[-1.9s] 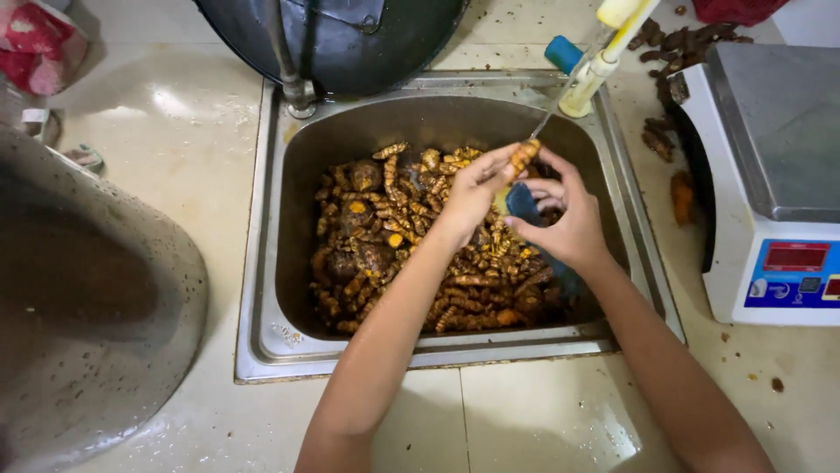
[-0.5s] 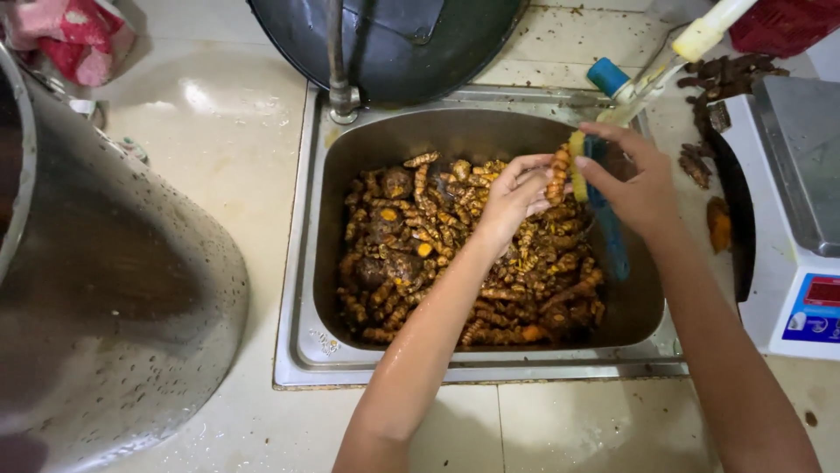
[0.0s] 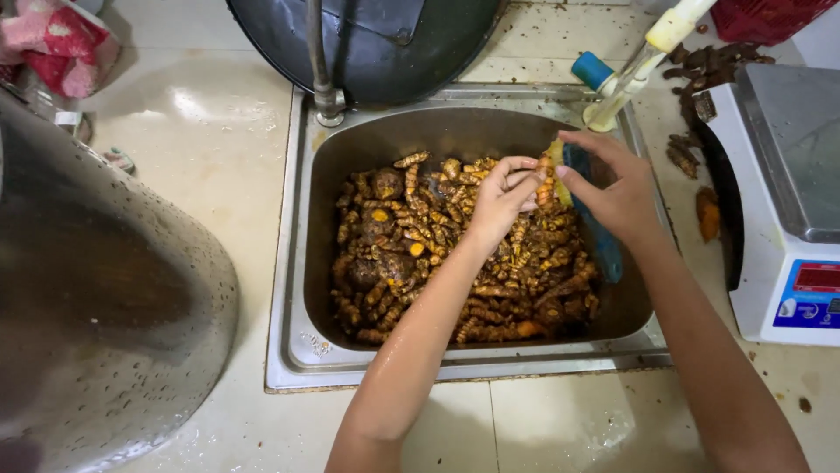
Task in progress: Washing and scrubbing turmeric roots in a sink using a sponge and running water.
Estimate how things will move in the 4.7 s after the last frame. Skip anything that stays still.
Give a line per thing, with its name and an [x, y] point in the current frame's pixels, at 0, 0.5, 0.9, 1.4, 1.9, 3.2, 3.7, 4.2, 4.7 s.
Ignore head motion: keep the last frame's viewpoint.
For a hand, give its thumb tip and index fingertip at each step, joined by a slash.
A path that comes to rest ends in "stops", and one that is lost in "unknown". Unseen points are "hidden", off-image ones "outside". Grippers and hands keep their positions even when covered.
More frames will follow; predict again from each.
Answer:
blue scrub brush with yellow bristles: [585, 202] [581, 197] [572, 189] [581, 245] [583, 241] [576, 179] [573, 193] [576, 181] [557, 236]
plump orange turmeric root: [545, 181] [533, 167] [540, 163] [530, 162] [568, 165] [541, 155] [552, 156] [542, 155] [556, 170]
left hand: [545, 176]/[536, 163] [529, 176]/[527, 153] [542, 188]/[520, 137] [534, 178]/[519, 151] [534, 175]/[542, 158] [535, 179]/[532, 150] [543, 179]/[540, 155] [532, 177]/[531, 152] [531, 166]/[536, 163]
right hand: [557, 168]/[564, 134] [558, 167]/[562, 157] [546, 177]/[554, 166] [562, 167]/[550, 175] [563, 166]/[566, 175] [548, 172]/[572, 142] [569, 161]/[592, 136] [558, 175]/[571, 138] [570, 164]/[572, 164]

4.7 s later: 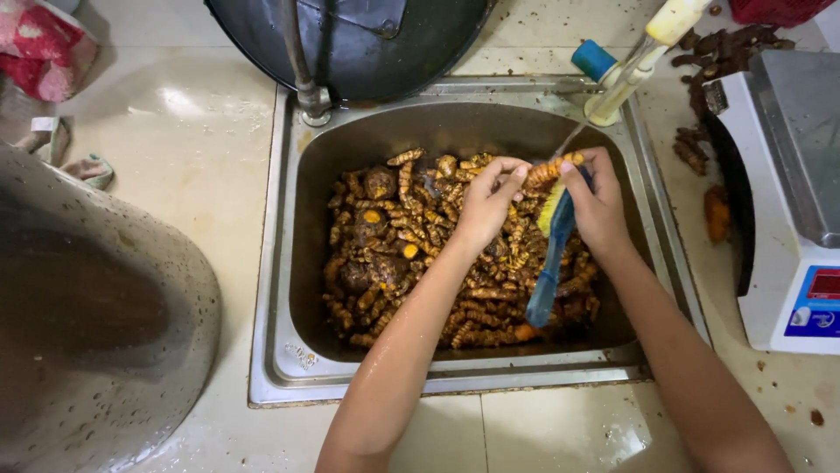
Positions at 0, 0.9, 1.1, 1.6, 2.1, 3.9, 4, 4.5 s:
blue scrub brush with yellow bristles: [554, 239] [543, 235] [542, 233] [543, 235] [540, 223] [512, 218] [512, 218] [554, 188]
left hand: [526, 165]/[532, 162] [535, 175]/[532, 167] [531, 172]/[530, 166] [497, 165]/[507, 186] [533, 179]/[531, 169] outside/[272, 471] [350, 417]/[328, 386] [497, 239]/[494, 234]
right hand: [567, 164]/[569, 163] [567, 165]/[570, 158] [565, 166]/[569, 159] [561, 165]/[556, 151] [558, 165]/[560, 145] [505, 207]/[518, 168] [507, 206]/[518, 168] [567, 145]/[561, 127]

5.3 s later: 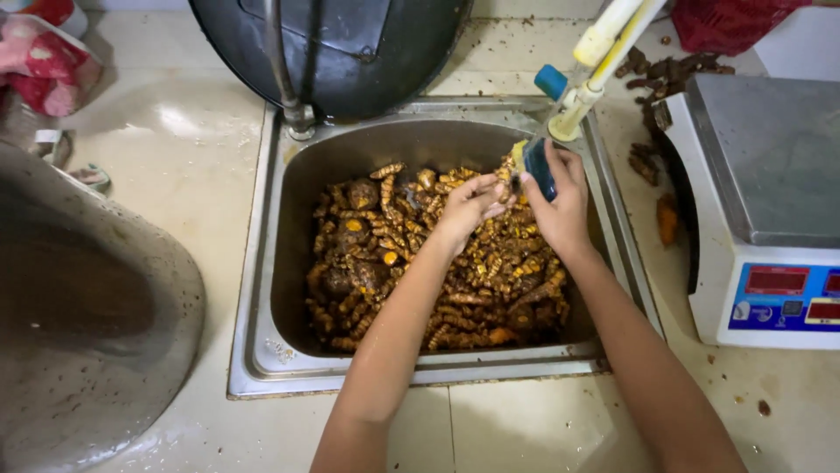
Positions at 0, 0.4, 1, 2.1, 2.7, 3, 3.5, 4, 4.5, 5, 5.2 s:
blue scrub brush with yellow bristles: [537, 171] [530, 181] [521, 210] [551, 187] [536, 179] [507, 207] [503, 207] [542, 220] [537, 223] stops
slender knobbly turmeric root: [505, 176] [496, 186] [495, 187] [521, 189] [498, 194] [496, 179] [484, 175] [514, 176] [530, 177] [538, 171] [535, 172]
left hand: [503, 187]/[495, 176] [497, 199]/[490, 174] [494, 197]/[492, 167] [514, 209]/[511, 178] [487, 194]/[498, 181] [476, 192]/[488, 178] [472, 181]/[479, 166] [501, 182]/[510, 167] [522, 201]/[521, 172] [509, 190]/[513, 174] [509, 191]/[509, 175]
right hand: [525, 179]/[546, 140] [513, 190]/[532, 146] [510, 189]/[534, 146] [547, 164]/[581, 129] [512, 193]/[526, 153] [492, 221]/[494, 182] [493, 223]/[495, 181] [528, 173]/[535, 144] [547, 163]/[554, 150] [552, 161]/[560, 148] [546, 164]/[554, 150]

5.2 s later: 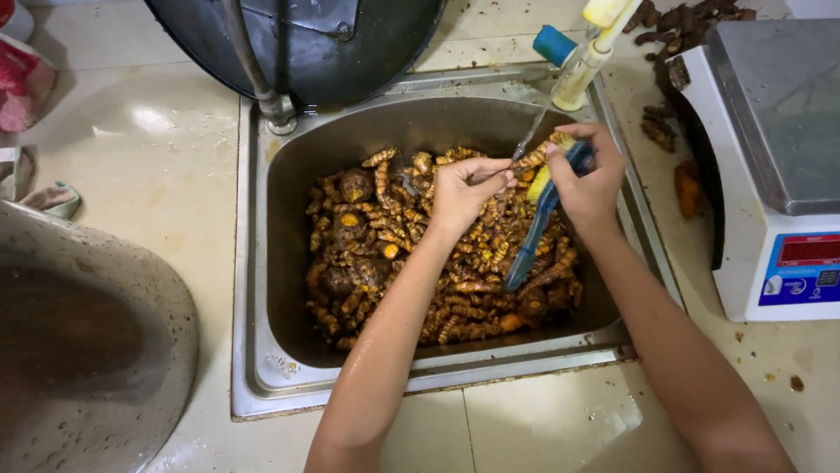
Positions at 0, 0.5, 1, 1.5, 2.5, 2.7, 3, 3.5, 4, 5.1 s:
blue scrub brush with yellow bristles: [541, 209] [537, 210] [537, 210] [535, 212] [534, 213] [533, 214] [534, 206] [538, 206] [539, 186] [522, 173]
slender knobbly turmeric root: [539, 154] [531, 157] [533, 156] [530, 159] [528, 159] [528, 159] [540, 149] [536, 154] [522, 143] [482, 156]
left hand: [512, 176]/[511, 158] [509, 174]/[505, 160] [509, 174]/[505, 159] [512, 175]/[503, 162] [510, 177]/[502, 161] [511, 178]/[501, 160] [505, 161]/[500, 144] [496, 164]/[513, 163] [509, 167]/[514, 157] [492, 166]/[483, 145]
right hand: [551, 144]/[559, 127] [545, 150]/[555, 133] [547, 147]/[557, 133] [543, 152]/[553, 137] [544, 151]/[556, 140] [542, 152]/[552, 142] [550, 142]/[563, 130] [553, 142]/[568, 129] [527, 148]/[582, 125] [503, 184]/[513, 145]

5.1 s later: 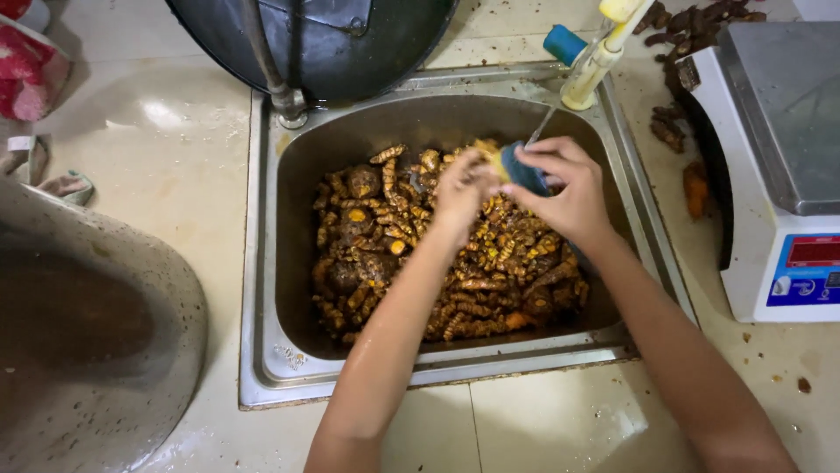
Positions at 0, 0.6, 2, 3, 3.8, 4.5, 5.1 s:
blue scrub brush with yellow bristles: [528, 175] [532, 150] [526, 171] [537, 195] [536, 187] [554, 179] [554, 172]
slender knobbly turmeric root: [487, 158] hidden [492, 155] [471, 130] [505, 156] [518, 170] [508, 159]
left hand: [497, 168]/[488, 146] [542, 206]/[540, 177] [503, 178]/[494, 145] [466, 138]/[450, 119] [504, 171]/[496, 136] [517, 174]/[516, 142] [498, 167]/[505, 138]
right hand: [508, 186]/[519, 147] [507, 160]/[528, 125] [501, 167]/[522, 134] [513, 173]/[534, 137] [512, 166]/[535, 133] [524, 155]/[546, 131] [535, 158]/[552, 134]

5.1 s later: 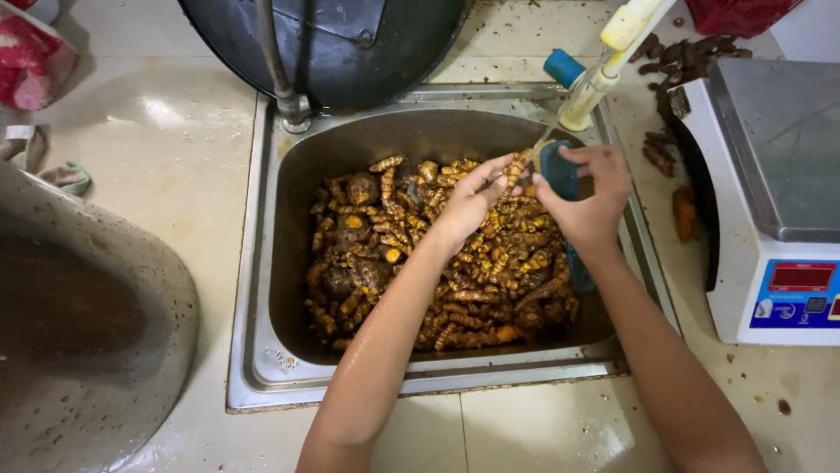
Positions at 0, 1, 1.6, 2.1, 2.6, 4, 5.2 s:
blue scrub brush with yellow bristles: [560, 187] [558, 190] [553, 162] [529, 197] [523, 198] [540, 192] [566, 171]
slender knobbly turmeric root: [514, 172] [514, 165] [524, 172] [482, 211] [487, 193] [493, 194] [518, 178]
left hand: [505, 179]/[512, 152] [502, 166]/[515, 155] [523, 172]/[514, 166] [479, 195]/[485, 199] [482, 193]/[492, 196] [485, 197]/[492, 215] [512, 198]/[522, 195]
right hand: [542, 173]/[560, 150] [548, 164]/[582, 144] [537, 168]/[562, 142] [508, 201]/[506, 175] [505, 207]/[513, 179] [518, 195]/[515, 182] [542, 173]/[554, 151]

